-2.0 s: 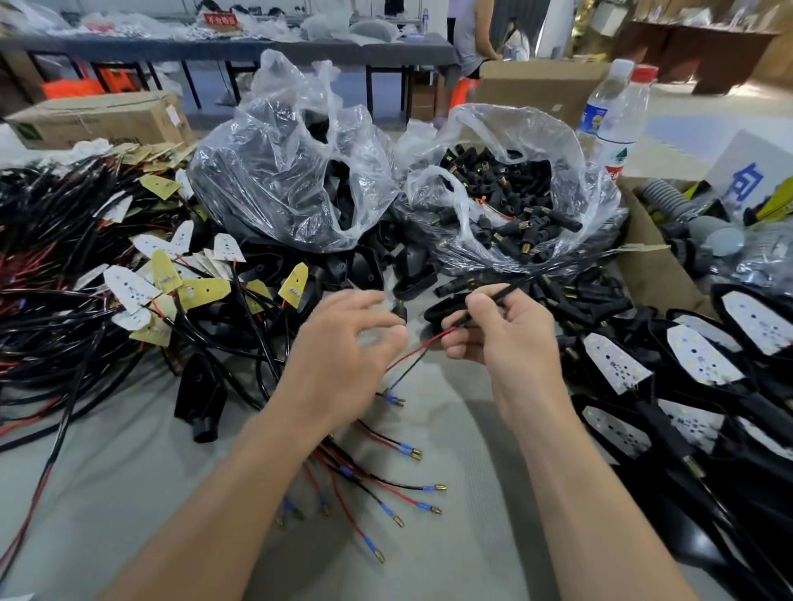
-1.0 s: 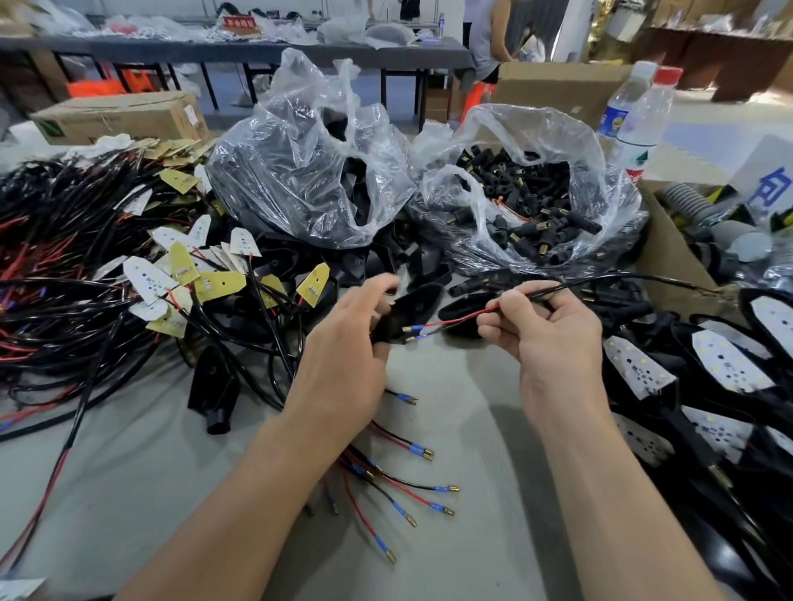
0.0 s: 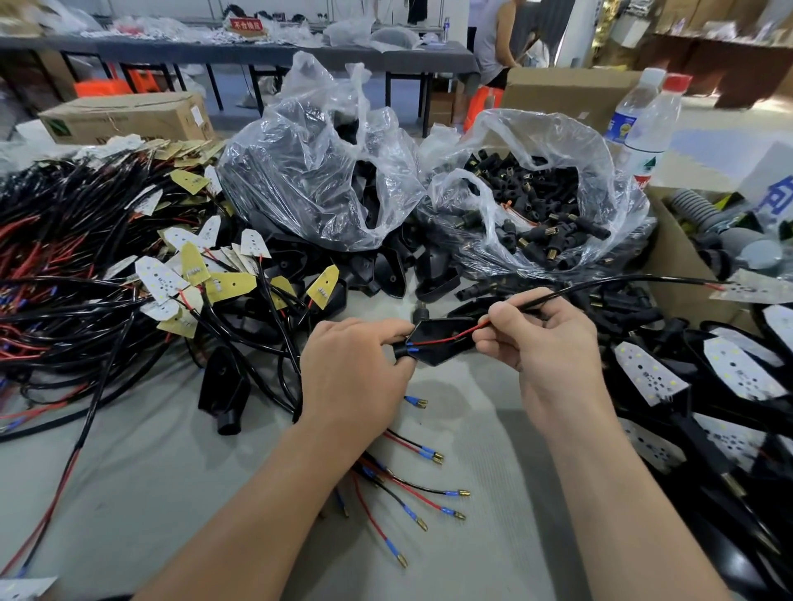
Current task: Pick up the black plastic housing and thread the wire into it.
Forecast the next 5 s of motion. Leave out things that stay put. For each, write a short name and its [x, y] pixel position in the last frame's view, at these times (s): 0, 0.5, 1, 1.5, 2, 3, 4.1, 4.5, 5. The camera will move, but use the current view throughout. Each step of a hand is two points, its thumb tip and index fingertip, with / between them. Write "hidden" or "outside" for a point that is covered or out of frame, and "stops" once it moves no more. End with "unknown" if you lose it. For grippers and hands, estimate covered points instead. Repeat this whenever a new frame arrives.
black plastic housing: [439, 340] [447, 337] [452, 337] [444, 333] [452, 329] [465, 356] [468, 317] [497, 308] [540, 297]
black and red wire with LED board: [570, 289] [530, 304] [517, 312] [504, 303] [483, 295] [501, 310] [482, 301] [439, 315] [499, 376]
left hand: [408, 348]/[412, 318] [434, 354]/[433, 324] [405, 341]/[418, 305] [395, 343]/[412, 320] [404, 372]/[409, 337] [424, 355]/[421, 317] [442, 337]/[445, 321] [415, 316]/[418, 343] [485, 392]/[477, 415]
right hand: [490, 309]/[504, 308] [444, 331]/[451, 329] [433, 362]/[440, 328] [447, 324]/[445, 295] [465, 318]/[449, 283] [488, 299]/[471, 299] [463, 334]/[480, 256] [499, 300]/[497, 300] [540, 283]/[515, 275]

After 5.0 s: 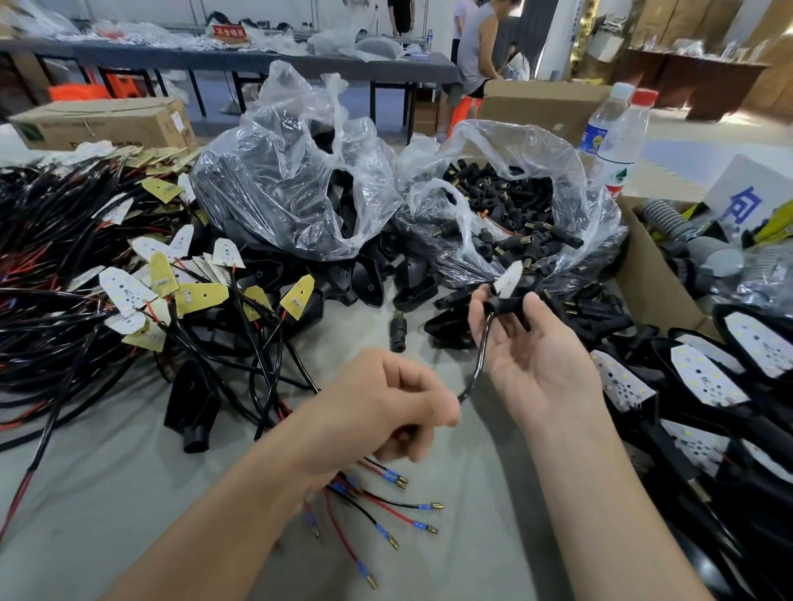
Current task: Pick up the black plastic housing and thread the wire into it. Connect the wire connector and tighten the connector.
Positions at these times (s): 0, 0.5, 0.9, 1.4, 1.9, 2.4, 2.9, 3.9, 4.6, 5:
black plastic housing: [514, 306] [413, 333] [394, 340] [340, 323] [380, 425] [401, 446] [419, 465] [446, 514] [429, 527] [432, 524]
black and red wire with LED board: [471, 387] [476, 446] [471, 461] [457, 404] [460, 316] [422, 313] [450, 326] [349, 412] [354, 443] [353, 443]
black connector stem with threaded tip: [398, 332] [398, 332] [398, 332] [398, 332] [398, 332] [398, 332] [398, 332] [398, 332] [409, 358] [418, 338]
left hand: [458, 403]/[450, 427] [392, 326]/[392, 311] [386, 334]/[371, 292] [341, 318]/[332, 296] [388, 442]/[424, 371] [415, 459]/[384, 446] [432, 480]/[387, 472] [331, 318]/[352, 316] [349, 333]/[348, 334] [365, 353]/[369, 343]
right hand: [514, 292]/[490, 284] [423, 334]/[402, 333] [418, 337]/[381, 342] [420, 400]/[414, 379] [462, 314]/[452, 304] [425, 333]/[411, 307] [440, 310]/[443, 297] [440, 348]/[406, 323] [421, 370]/[399, 332] [425, 345]/[424, 321]

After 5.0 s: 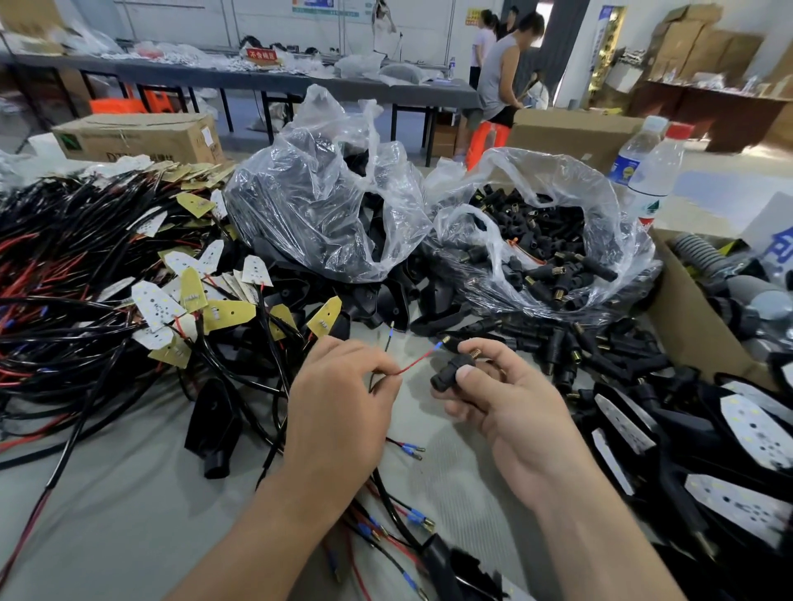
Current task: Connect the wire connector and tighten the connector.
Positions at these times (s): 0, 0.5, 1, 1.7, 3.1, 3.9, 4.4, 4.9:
black plastic housing: [458, 574] [449, 572] [453, 585] [447, 590] [464, 585] stops
black and red wire with LED board: [375, 477] [376, 481] [374, 489] [376, 482] [412, 460] [417, 474] [434, 465] [422, 461]
black connector stem with threaded tip: [452, 372] [486, 355] [479, 353] [444, 370] [456, 375] [437, 385] [431, 372] [411, 360]
left hand: [391, 381]/[397, 372] [408, 378]/[425, 368] [418, 384]/[430, 376] [430, 392]/[421, 336] [415, 397]/[424, 409] [445, 396]/[458, 377] [435, 393]/[457, 367] [420, 374]/[431, 360]
right hand: [454, 376]/[455, 351] [485, 354]/[491, 336] [479, 354]/[485, 336] [446, 376]/[449, 357] [474, 357]/[466, 343] [483, 338]/[474, 337] [444, 364]/[450, 341] [454, 363]/[445, 335]

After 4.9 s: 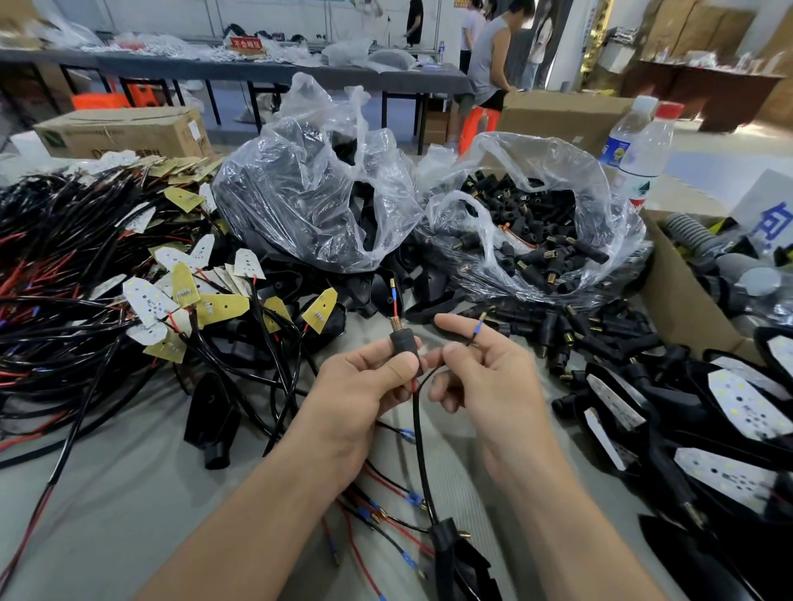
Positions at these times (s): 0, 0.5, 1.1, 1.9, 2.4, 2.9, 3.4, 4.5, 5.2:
black plastic housing: [461, 566] [459, 563] [450, 554] [453, 569] [460, 573] [459, 578] [459, 586] [445, 592] [443, 588]
black and red wire with LED board: [419, 446] [407, 442] [401, 437] [406, 449] [417, 442] [413, 444] [413, 451] [405, 455] [423, 445]
black connector stem with threaded tip: [405, 347] [383, 336] [387, 334] [382, 332] [383, 333] [382, 335] [389, 340] stops
left hand: [414, 361]/[425, 347] [395, 346]/[406, 334] [401, 347]/[407, 320] [392, 344]/[400, 335] [391, 339]/[396, 337] [392, 334]/[397, 343] [402, 345]/[399, 346] [405, 343]/[403, 355] [403, 338]/[410, 346]
right hand: [448, 349]/[439, 322] [426, 353]/[419, 355] [422, 393]/[411, 413] [414, 388]/[408, 396] [422, 375]/[434, 397] [419, 388]/[421, 401] [410, 357]/[401, 375] [410, 361]/[416, 362] [402, 373]/[390, 395]

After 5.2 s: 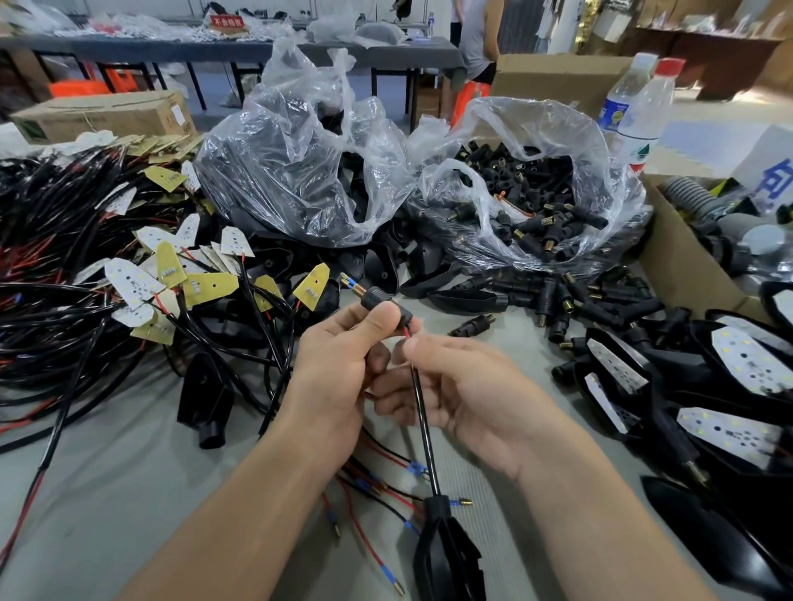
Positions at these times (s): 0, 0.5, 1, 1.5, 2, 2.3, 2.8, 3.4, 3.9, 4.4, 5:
black plastic housing: [446, 554] [469, 559] [475, 566] [461, 567] [462, 559] [464, 559] [434, 499] [425, 323] [427, 309] [425, 335] [440, 313]
black and red wire with LED board: [421, 415] [460, 414] [433, 424] [394, 406] [408, 400] [418, 406] [326, 337] [547, 239] [565, 270] [564, 302] [572, 314]
black connector stem with threaded tip: [385, 310] [393, 322] [372, 339] [354, 346] [361, 332] [378, 337] [378, 387] [496, 289] [509, 294] [503, 312] [522, 315]
left hand: [397, 307]/[405, 317] [399, 327]/[411, 321] [341, 285]/[378, 301] [324, 276]/[350, 283] [336, 284]/[351, 286] [360, 287]/[382, 294] [251, 261]/[276, 263] [418, 339]/[421, 303] [405, 326]/[379, 295] [397, 334]/[342, 249] [410, 333]/[385, 274]
right hand: [397, 344]/[386, 366] [406, 352]/[404, 336] [374, 361]/[376, 389] [349, 380]/[381, 399] [371, 372]/[364, 311] [374, 370]/[367, 336] [378, 408]/[380, 433] [470, 295]/[461, 297] [471, 302]/[470, 305] [460, 314]/[461, 317] [477, 305]/[481, 328]

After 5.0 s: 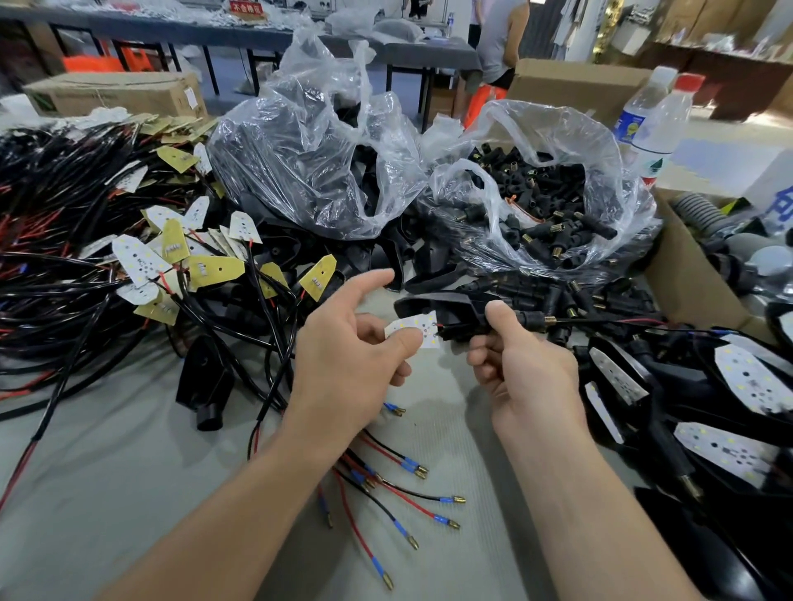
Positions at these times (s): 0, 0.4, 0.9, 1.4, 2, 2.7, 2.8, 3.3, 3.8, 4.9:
black plastic housing: [444, 312] [436, 331] [424, 346] [404, 352] [395, 332] [403, 331] [401, 330] [393, 334] [388, 328] [394, 326]
black and red wire with LED board: [576, 321] [567, 322] [560, 306] [556, 283] [561, 306] [564, 315] [562, 318] [553, 306] [554, 317] [559, 297]
black connector stem with threaded tip: [525, 320] [517, 322] [517, 317] [495, 310] [490, 315] [482, 320] [481, 320] [466, 327] [472, 326] [472, 316]
left hand: [413, 330]/[392, 269] [413, 320]/[403, 276] [413, 341]/[413, 339] [408, 341]/[407, 343] [395, 323]/[403, 315] [397, 327]/[402, 317] [394, 324]/[400, 315] [388, 331]/[402, 318] [387, 325]/[400, 313] [389, 332]/[411, 299]
right hand: [482, 307]/[484, 330] [473, 312]/[478, 334] [474, 311]/[477, 327] [452, 312]/[444, 318] [450, 309]/[438, 313] [456, 334]/[458, 313] [456, 329]/[452, 312] [464, 322]/[469, 323] [475, 333]/[465, 312] [472, 319]/[469, 304]

